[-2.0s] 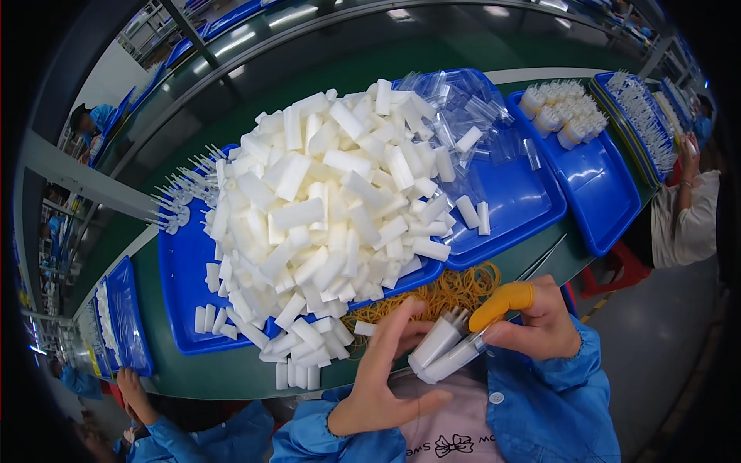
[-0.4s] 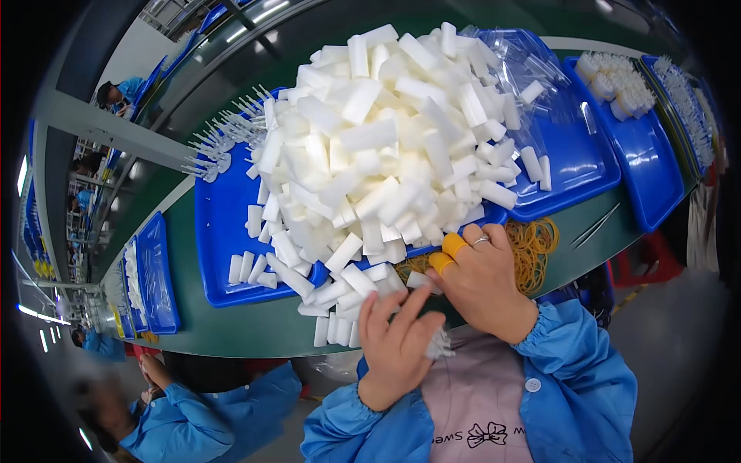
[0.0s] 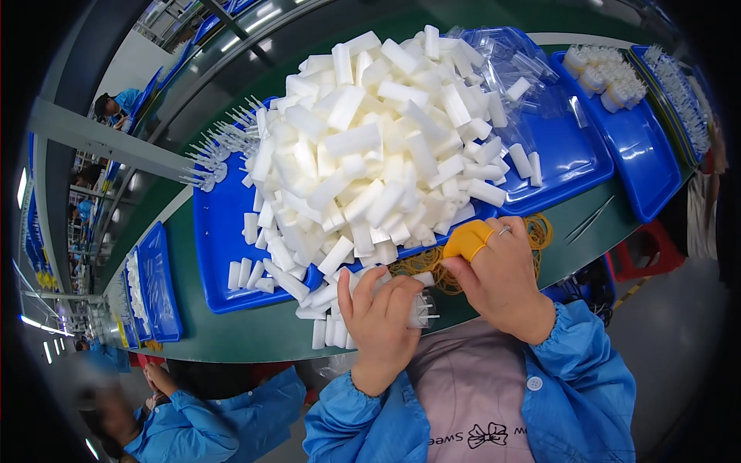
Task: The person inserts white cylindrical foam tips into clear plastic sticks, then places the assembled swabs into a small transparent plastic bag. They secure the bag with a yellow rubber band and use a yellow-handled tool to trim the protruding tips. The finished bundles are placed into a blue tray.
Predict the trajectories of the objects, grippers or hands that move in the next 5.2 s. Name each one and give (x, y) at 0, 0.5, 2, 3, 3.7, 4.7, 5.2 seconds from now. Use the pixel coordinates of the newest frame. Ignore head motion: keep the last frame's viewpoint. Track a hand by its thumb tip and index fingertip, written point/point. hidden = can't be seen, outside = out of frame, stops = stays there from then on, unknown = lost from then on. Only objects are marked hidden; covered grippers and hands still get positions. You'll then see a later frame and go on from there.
white foam bundle on pronged plastic holder: (415, 310) (389, 337) (419, 311) (454, 304) (470, 304) (468, 310) (466, 309)
yellow rubber band: hidden (478, 225) (484, 313) (454, 326) stops
metal tweezers: (591, 220) (591, 220) (591, 220) (591, 220) (624, 220) (540, 254) (534, 265)
left hand: (406, 306)/(416, 288) (412, 309)/(399, 304) (456, 346)/(449, 296) (490, 329)/(468, 256) (494, 326)/(482, 267) (499, 328)/(478, 274) (497, 324)/(477, 274)
right hand: (448, 264)/(458, 254) (477, 238)/(473, 203) (518, 334)/(505, 313) (564, 265)/(567, 235) (620, 220)/(620, 210) (533, 259)/(517, 262) (517, 273)/(508, 271)

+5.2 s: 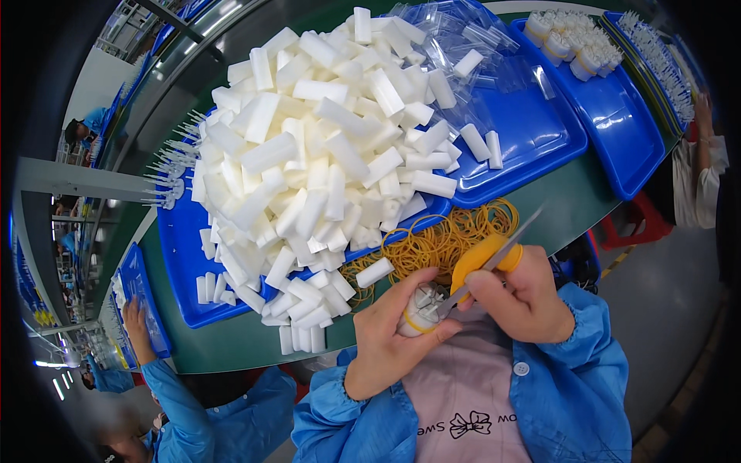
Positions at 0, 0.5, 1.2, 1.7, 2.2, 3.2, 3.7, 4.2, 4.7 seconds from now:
white foam bundle on pronged plastic holder: (423, 310) (426, 323) (436, 339) (436, 334) (427, 339) (437, 340) (442, 343) (430, 320) (449, 300)
yellow rubber band: (413, 324) (423, 340) (430, 354) (430, 349) (428, 345) (437, 342) (443, 347) (430, 319) (447, 294)
metal tweezers: (491, 263) (501, 251) (503, 271) (493, 268) (510, 250) (492, 250) (476, 260) (538, 203) (572, 166)
left hand: (459, 323)/(432, 272) (456, 357)/(449, 295) (436, 382)/(471, 336) (449, 370)/(469, 323) (424, 348)/(458, 311) (415, 318)/(462, 311) (420, 322)/(472, 315) (402, 279)/(460, 284) (407, 268)/(461, 258)
right hand: (469, 276)/(460, 273) (486, 268)/(472, 270) (477, 303)/(462, 302) (475, 298)/(468, 302) (499, 262)/(484, 263) (482, 267)/(468, 274) (462, 289)/(458, 292) (581, 179)/(583, 167) (478, 343)/(476, 257)

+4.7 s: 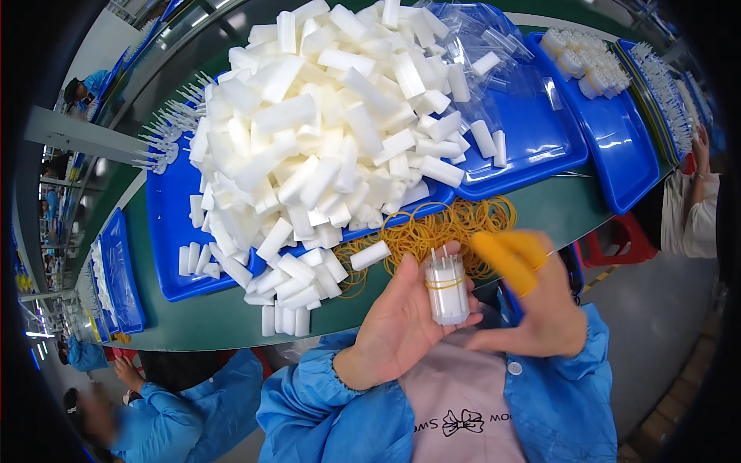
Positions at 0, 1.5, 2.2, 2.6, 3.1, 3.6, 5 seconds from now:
white foam bundle on pronged plastic holder: (447, 289) (467, 296) (469, 302) (468, 298) (467, 310) (514, 299) (590, 83)
yellow rubber band: (446, 284) (466, 287) (467, 293) (466, 290) (466, 303) (522, 301) (652, 79)
left hand: (408, 253)/(461, 249) (456, 303)/(473, 257) (459, 306)/(475, 263) (461, 307)/(471, 260) (449, 310)/(477, 270) (481, 358)/(485, 275) (210, 288)/(221, 278)
right hand: (473, 336)/(480, 247) (461, 340)/(470, 255) (460, 339)/(470, 259) (465, 336)/(473, 256) (462, 346)/(469, 271) (528, 332)/(527, 263) unknown

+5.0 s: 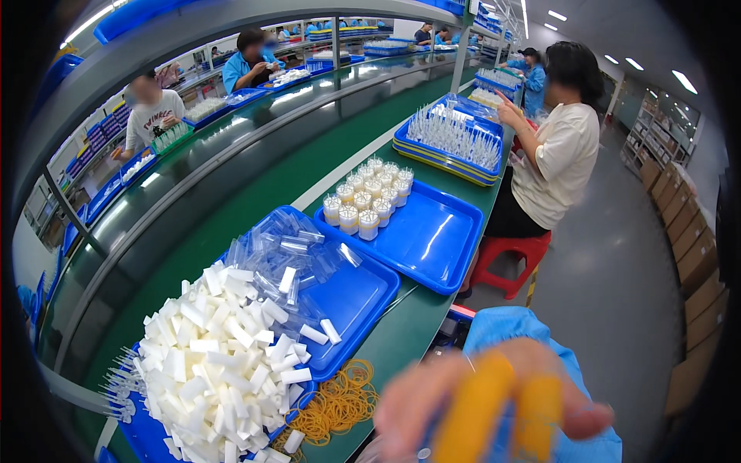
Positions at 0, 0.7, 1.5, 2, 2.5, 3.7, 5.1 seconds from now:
pronged plastic holder: hidden hidden hidden hidden (121, 394) outside outside
white foam piece: (287, 279) (287, 279) (287, 279) (309, 273) (348, 314) (357, 425) outside
left hand: outside outside outside/(149, 462) (150, 430)/(145, 425) (129, 402)/(120, 392) outside outside
right hand: (554, 426)/(444, 438) outside (314, 263)/(282, 263) (324, 269)/(311, 265) (357, 300)/(346, 303) (356, 417)/(343, 408) (313, 423)/(308, 423)

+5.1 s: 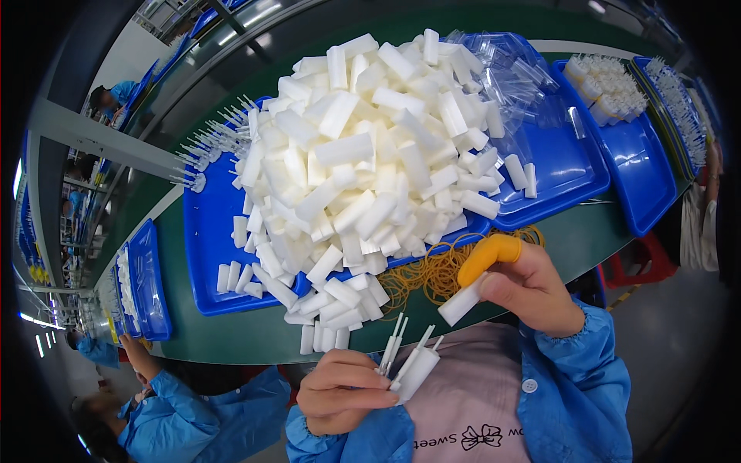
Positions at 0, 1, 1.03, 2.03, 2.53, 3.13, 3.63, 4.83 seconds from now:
pronged plastic holder: (403, 365) (284, 358) (264, 357) (248, 344) (279, 331) (308, 332) (440, 355) (452, 339)
white foam piece: (417, 373) (297, 357) (277, 355) (260, 346) (293, 333) (322, 334) (450, 361) (455, 341)
white foam piece: (463, 301) (274, 357) (256, 356) (241, 339) (272, 324) (299, 328) (439, 352) (447, 335)
white foam piece: hidden hidden hidden hidden (449, 267) (537, 185) (485, 297) (467, 331)
left hand: (384, 395)/(392, 393) (288, 388)/(276, 371) (265, 391)/(253, 372) (223, 374)/(222, 352) (267, 382)/(248, 337) (298, 361)/(279, 349) (414, 392)/(424, 380) (426, 364)/(425, 346)
right hand: (482, 282)/(466, 277) (369, 369)/(344, 341) (355, 374)/(326, 351) (443, 320)/(426, 319) (470, 272)/(455, 276) (546, 197)/(536, 166) (504, 277)/(486, 271) (482, 335)/(480, 302)

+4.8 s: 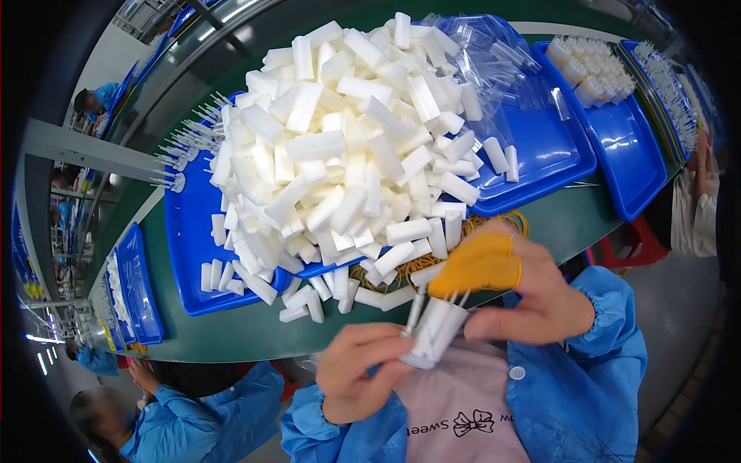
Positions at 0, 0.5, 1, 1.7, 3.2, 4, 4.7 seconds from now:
pronged plastic holder: (433, 331) (384, 322) (432, 338) (435, 344) (408, 356) (436, 350) (440, 355)
white foam piece: (438, 333) (393, 324) (442, 344) (446, 350) (419, 365) (443, 354) (446, 368)
white foam piece: (427, 328) (381, 317) (423, 331) (426, 337) (393, 350) (426, 344) (429, 348)
white foam piece: (447, 324) (399, 320) (448, 339) (451, 346) (412, 354) hidden hidden
white foam piece: (427, 274) (473, 259) (471, 286) (476, 295) (427, 361) hidden hidden
white foam piece: (397, 297) (397, 297) (397, 297) (397, 297) (464, 280) (471, 324) (451, 368)
left hand: (409, 358)/(405, 340) (368, 350)/(369, 340) (395, 377)/(425, 364) (404, 385)/(430, 378) (381, 391)/(391, 385) (419, 390)/(442, 382) (436, 395)/(433, 382)
right hand: (462, 328)/(458, 294) (485, 267)/(482, 247) (480, 264)/(462, 262) (483, 282)/(476, 269) (471, 282)/(461, 242) (477, 298)/(471, 289) (464, 366)/(458, 341)

